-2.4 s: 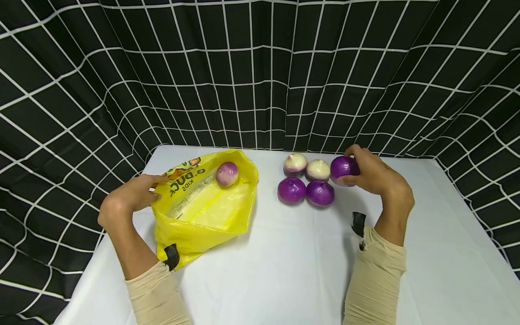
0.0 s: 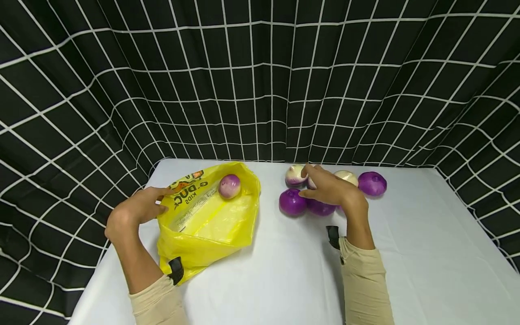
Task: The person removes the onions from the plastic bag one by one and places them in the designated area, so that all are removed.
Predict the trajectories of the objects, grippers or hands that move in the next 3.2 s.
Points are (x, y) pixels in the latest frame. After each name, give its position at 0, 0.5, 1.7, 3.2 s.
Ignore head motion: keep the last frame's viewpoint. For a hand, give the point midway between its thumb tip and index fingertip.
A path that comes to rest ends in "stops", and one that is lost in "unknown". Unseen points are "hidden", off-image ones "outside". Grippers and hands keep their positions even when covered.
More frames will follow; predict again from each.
pale purple and white onion: (230, 187) (230, 187) (228, 188) (325, 164)
right hand: (305, 188) (238, 185) (235, 190) (325, 167)

